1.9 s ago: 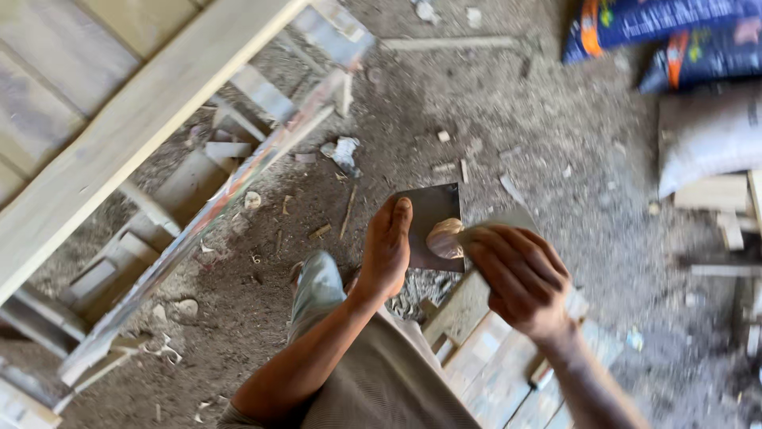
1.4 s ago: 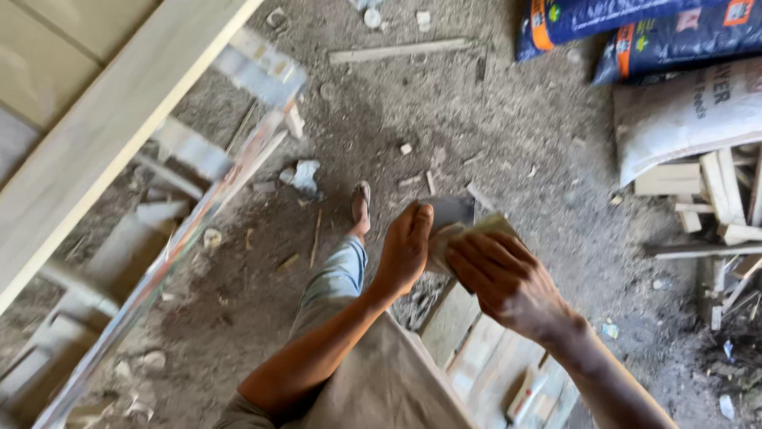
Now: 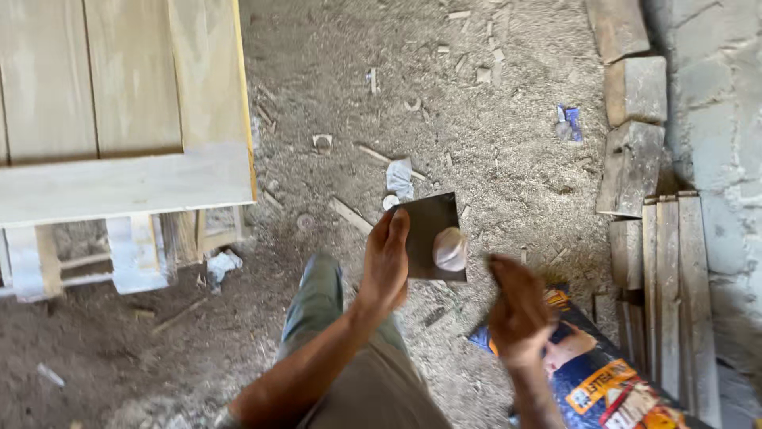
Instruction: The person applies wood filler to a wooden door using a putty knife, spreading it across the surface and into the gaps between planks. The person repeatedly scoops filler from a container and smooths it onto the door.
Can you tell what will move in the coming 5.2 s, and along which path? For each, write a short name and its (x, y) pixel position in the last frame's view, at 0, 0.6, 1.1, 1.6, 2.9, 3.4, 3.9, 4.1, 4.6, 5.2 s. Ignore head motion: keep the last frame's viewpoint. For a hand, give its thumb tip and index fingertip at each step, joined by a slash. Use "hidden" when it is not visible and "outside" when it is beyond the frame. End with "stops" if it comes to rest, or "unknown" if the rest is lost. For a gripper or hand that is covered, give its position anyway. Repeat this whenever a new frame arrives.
metal plate with a blob of pink filler: (431, 237) (471, 12) outside outside outside outside outside outside outside outside
flat metal putty scraper: (498, 276) outside outside outside outside outside outside outside outside outside
left hand: (399, 210)/(413, 226) outside/(461, 17) outside outside outside outside outside outside outside outside
right hand: (506, 278)/(492, 260) (502, 8)/outside outside outside outside outside outside outside outside outside

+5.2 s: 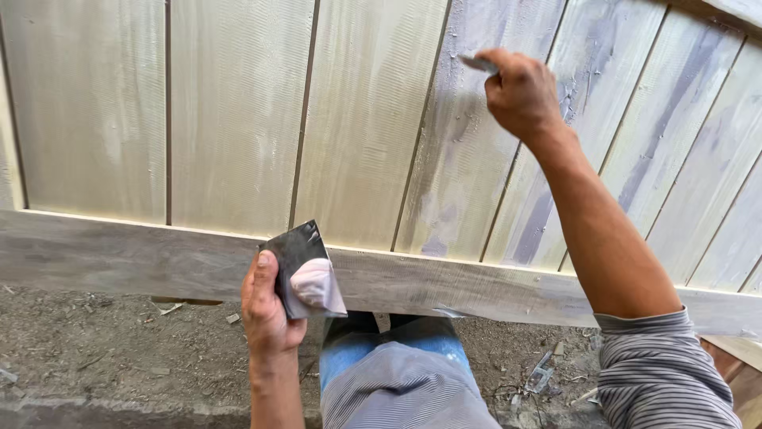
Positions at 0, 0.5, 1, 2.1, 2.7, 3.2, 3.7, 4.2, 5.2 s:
metal plate with a blob of pink filler: (302, 271) (290, 277) (294, 270) (324, 264) (339, 254) (390, 246) (322, 241) (320, 245) (326, 259)
flat metal putty scraper: (480, 64) (466, 49) (450, 112) (519, 70) (421, 230) (441, 258) (438, 141) (430, 187) (446, 142)
left hand: (260, 255)/(287, 247) (253, 258)/(272, 258) (257, 250)/(280, 253) (287, 244)/(310, 238) (307, 234)/(327, 231) (360, 217)/(380, 218) (289, 224)/(308, 220) (286, 230)/(305, 228) (293, 245)/(309, 247)
right hand: (497, 75)/(479, 59) (488, 66)/(466, 41) (452, 124)/(446, 105) (521, 80)/(512, 75) (439, 238)/(421, 220) (449, 294)/(418, 284) (464, 159)/(446, 138) (437, 207)/(426, 182) (455, 151)/(445, 136)

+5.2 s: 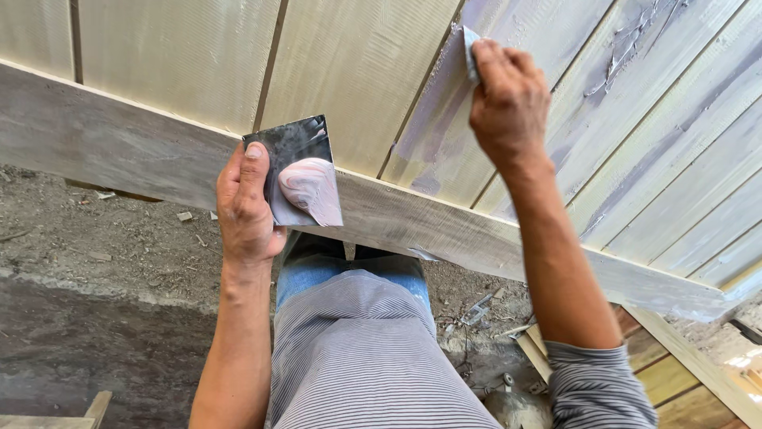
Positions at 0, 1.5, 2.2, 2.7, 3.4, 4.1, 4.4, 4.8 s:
metal plate with a blob of pink filler: (296, 173) (300, 195) (288, 200) (285, 192) (314, 203) (502, 269) (514, 250) (426, 213)
flat metal putty scraper: (474, 52) (487, 27) (485, 70) (459, 105) (445, 201) (611, 331) (594, 310) (578, 120)
left hand: (254, 146)/(276, 153) (255, 177)/(276, 178) (241, 181)/(265, 180) (237, 169)/(261, 169) (270, 174)/(297, 178) (479, 235)/(494, 227) (505, 210)/(512, 205) (397, 186)/(411, 183)
right hand: (482, 67)/(476, 43) (488, 64)/(460, 60) (499, 88)/(490, 71) (476, 128)/(466, 99) (465, 215)/(456, 190) (590, 329)/(603, 325) (581, 327)/(576, 315) (596, 132)/(579, 118)

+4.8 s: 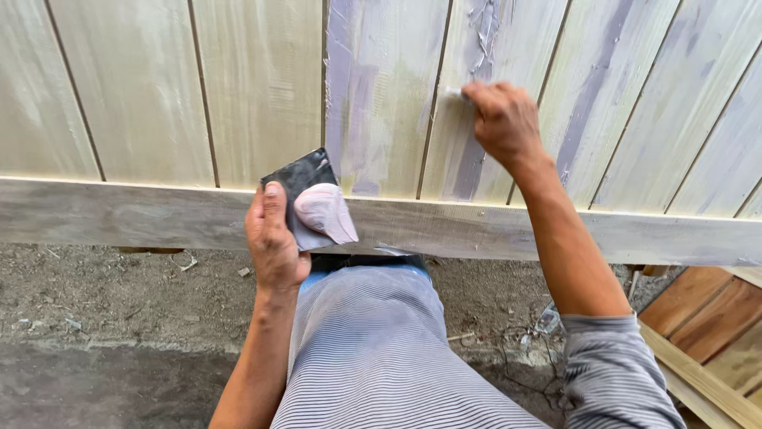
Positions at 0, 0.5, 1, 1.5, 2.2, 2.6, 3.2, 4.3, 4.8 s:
metal plate with a blob of pink filler: (310, 203) (302, 221) (298, 219) (300, 217) (305, 217) (207, 246) (61, 193) (87, 142) (102, 151)
flat metal putty scraper: (464, 94) (462, 71) (455, 135) (464, 155) (361, 249) (343, 235) (208, 201) (200, 65) (225, 86)
left hand: (269, 187)/(293, 183) (265, 204)/(285, 204) (261, 201)/(282, 201) (261, 199)/(282, 197) (253, 208)/(284, 197) (157, 214)/(194, 210) (5, 161)/(48, 158) (40, 121)/(78, 128) (62, 130)/(89, 138)
right hand: (485, 98)/(465, 92) (482, 82)/(465, 63) (454, 145)/(445, 129) (477, 159)/(456, 149) (369, 260)/(354, 236) (355, 239)/(334, 220) (234, 210)/(200, 192) (227, 71)/(200, 63) (229, 104)/(205, 83)

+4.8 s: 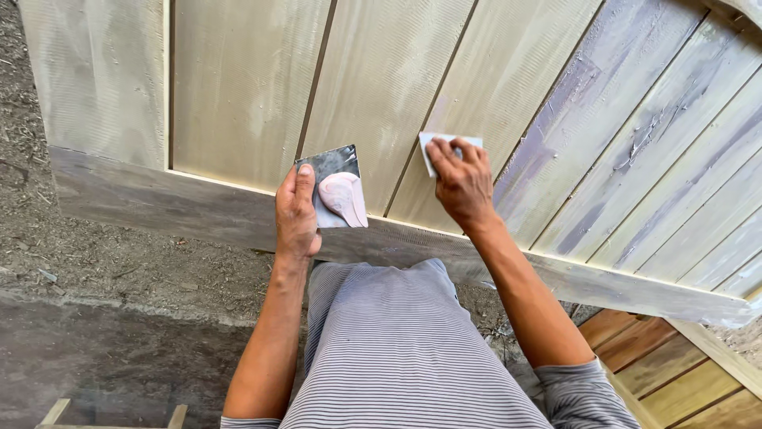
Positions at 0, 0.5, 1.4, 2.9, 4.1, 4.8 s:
metal plate with a blob of pink filler: (332, 188) (332, 179) (325, 176) (419, 204) (359, 186) (349, 180)
flat metal putty scraper: (448, 150) (515, 17) outside (464, 267) (497, 211) (485, 193)
left hand: (303, 163)/(319, 172) (301, 154)/(320, 162) (290, 152)/(311, 156) (402, 175)/(415, 173) (332, 161)/(345, 172) (323, 154)/(339, 158)
right hand: (443, 164)/(431, 143) (531, 37)/(516, 15) outside (457, 279)/(446, 264) (498, 219)/(503, 198) (474, 205)/(489, 186)

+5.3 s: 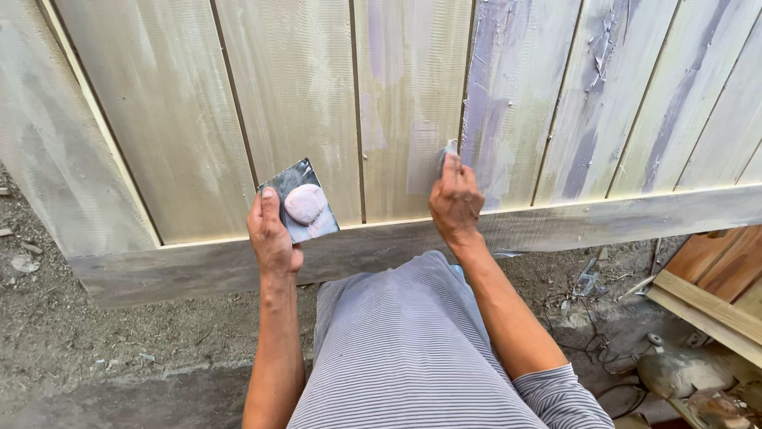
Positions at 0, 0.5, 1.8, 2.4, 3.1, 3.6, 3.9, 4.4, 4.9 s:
metal plate with a blob of pink filler: (300, 203) (284, 209) (225, 193) (302, 175) (342, 151) (326, 136) (249, 157) (270, 162) (271, 167)
flat metal putty scraper: (448, 157) (444, 140) (336, 113) (360, 175) (438, 122) (410, 128) (378, 38) outside outside
left hand: (267, 188)/(285, 187) (247, 196)/(268, 190) (181, 189)/(207, 180) (263, 176)/(288, 168) (294, 120)/(324, 113) (281, 112)/(312, 110) (204, 146)/(233, 144) (234, 151)/(253, 156) (234, 155)/(254, 160)
right hand: (446, 176)/(452, 153) (448, 161)/(447, 136) (344, 131)/(323, 110) (364, 185)/(355, 148) (449, 119)/(427, 106) (420, 169)/(388, 168) (396, 65)/(360, 77) (385, 34)/(359, 38) (387, 17)/(360, 23)

